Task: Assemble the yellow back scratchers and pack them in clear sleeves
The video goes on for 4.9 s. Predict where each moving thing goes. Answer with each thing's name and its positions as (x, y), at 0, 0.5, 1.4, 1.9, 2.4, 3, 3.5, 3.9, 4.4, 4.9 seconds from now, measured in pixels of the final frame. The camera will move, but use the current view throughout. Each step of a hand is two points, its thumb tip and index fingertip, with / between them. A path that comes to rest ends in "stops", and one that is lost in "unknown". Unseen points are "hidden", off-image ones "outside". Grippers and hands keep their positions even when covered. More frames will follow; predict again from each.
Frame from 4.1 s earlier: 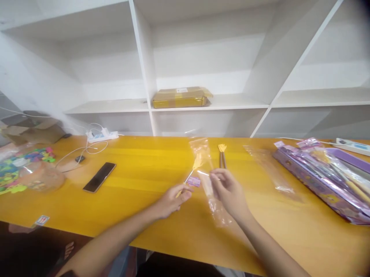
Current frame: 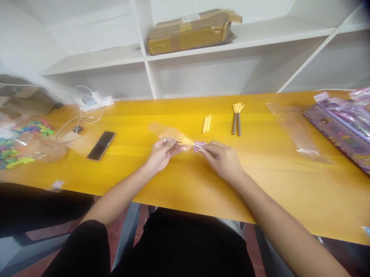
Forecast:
yellow back scratcher with handle: (202, 148) (198, 153) (172, 145) (166, 144) (169, 142) (172, 142) (173, 142) (172, 140) (177, 140) (180, 142)
clear plastic sleeve: (167, 135) (173, 142) (153, 139) (160, 141) (166, 140) (170, 140) (168, 137) (167, 135) (175, 135) (177, 137)
left hand: (177, 139)/(175, 141) (186, 149)/(186, 148) (182, 143)/(182, 145) (186, 149)/(186, 150) (186, 148)/(186, 151) (187, 149)/(186, 153) (193, 155)/(193, 157) (199, 167)/(195, 156) (195, 169)/(194, 164) (197, 170)/(194, 167)
right hand: (201, 150)/(196, 149) (196, 155)/(192, 156) (199, 150)/(197, 147) (196, 153)/(201, 153) (192, 167)/(191, 148) (200, 159)/(195, 160) (193, 157)/(194, 156) (190, 161)/(192, 151) (190, 164)/(194, 159) (191, 157)/(192, 168)

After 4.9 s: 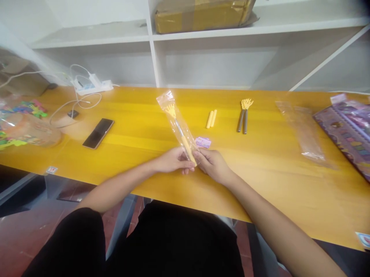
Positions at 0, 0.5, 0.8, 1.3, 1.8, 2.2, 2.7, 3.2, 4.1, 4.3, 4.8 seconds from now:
yellow back scratcher with handle: (182, 135) (185, 136) (178, 150) (182, 179) (184, 204) stops
clear plastic sleeve: (180, 130) (183, 128) (177, 146) (184, 179) (186, 200) stops
small purple label card: (203, 143) (203, 143) (203, 143) (203, 142) (206, 141) (210, 140) (202, 154) (200, 149) (197, 148) (195, 150) (195, 156)
left hand: (198, 166)/(195, 162) (193, 161)/(195, 154) (171, 123)/(168, 124) (185, 140)/(181, 142) (195, 154)/(190, 160) (193, 154)/(190, 150) (192, 151)/(186, 158) (187, 143)/(190, 155) (186, 144)/(194, 147) (186, 145)/(194, 146) (190, 143)/(197, 146)
right hand: (194, 152)/(192, 163) (194, 155)/(197, 167) (185, 173)/(189, 180) (204, 145)/(207, 140) (207, 144)/(209, 139) (210, 141)/(211, 142) (203, 156)/(205, 158) (201, 150)/(204, 151) (199, 149)/(196, 146) (200, 149)/(194, 148) (199, 154)/(193, 154)

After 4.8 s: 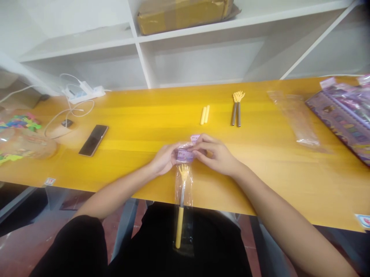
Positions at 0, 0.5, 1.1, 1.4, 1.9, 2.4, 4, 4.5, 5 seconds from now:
yellow back scratcher with handle: (182, 205) (182, 205) (182, 211) (183, 217) (180, 222) (181, 217) hidden outside outside
clear plastic sleeve: (184, 202) (185, 202) (184, 207) (185, 212) (183, 217) (183, 213) hidden outside outside
small purple label card: (185, 155) (186, 155) (189, 160) (192, 163) (191, 164) (192, 161) hidden outside outside
left hand: (184, 142)/(192, 144) (186, 145)/(193, 150) (193, 161)/(193, 155) (194, 169)/(195, 160) (194, 167)/(195, 159) (195, 172)/(199, 160) (197, 164)/(198, 167) (201, 172)/(199, 175) (196, 166)/(192, 169)
right hand: (194, 152)/(188, 152) (194, 155)/(192, 156) (191, 163)/(188, 153) (195, 169)/(190, 158) stops

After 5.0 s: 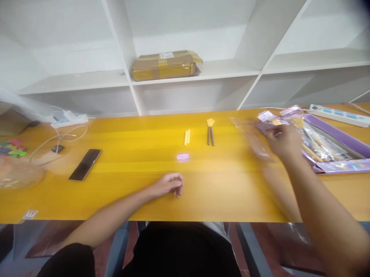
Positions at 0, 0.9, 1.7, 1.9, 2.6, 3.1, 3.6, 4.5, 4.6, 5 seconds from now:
telescopic metal rod with yellow claw: (212, 133) (220, 130) (223, 129) (209, 155) (202, 158) (199, 159) (200, 161) (198, 160) (198, 161) (192, 168)
yellow handle grip: (186, 138) (185, 138) (175, 144) (172, 161) (171, 163) (171, 164) (171, 165) (169, 163) (171, 165) (174, 169)
left hand: (184, 183)/(181, 186) (185, 136)/(179, 134) (173, 146)/(174, 146) (169, 163)/(172, 161) (169, 165)/(172, 164) (169, 166)/(174, 161) (170, 167)/(174, 163) (167, 166)/(172, 161) (168, 167)/(173, 163) (172, 173)/(178, 168)
right hand: (268, 134)/(266, 132) (216, 132)/(217, 137) (212, 127)/(211, 132) (205, 145)/(199, 152) (204, 151)/(202, 155) (202, 153)/(200, 155) (201, 154)/(199, 158) (215, 148)/(214, 151) (213, 150)/(211, 153) (203, 159)/(201, 164)

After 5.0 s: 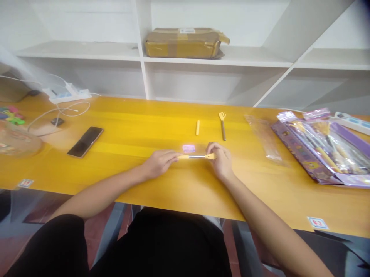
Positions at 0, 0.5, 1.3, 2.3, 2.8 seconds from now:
telescopic metal rod with yellow claw: (202, 157) (199, 151) (186, 157) (226, 176) hidden
yellow handle grip: (179, 157) (176, 152) (172, 156) (126, 158) (120, 160)
left hand: (177, 160)/(183, 156) (175, 154)/(180, 151) (174, 158)/(176, 155) (124, 161)/(131, 157) (118, 161)/(120, 159)
right hand: (211, 150)/(209, 156) (205, 150)/(202, 145) (190, 159)/(184, 157) (330, 194)/(325, 188) unknown

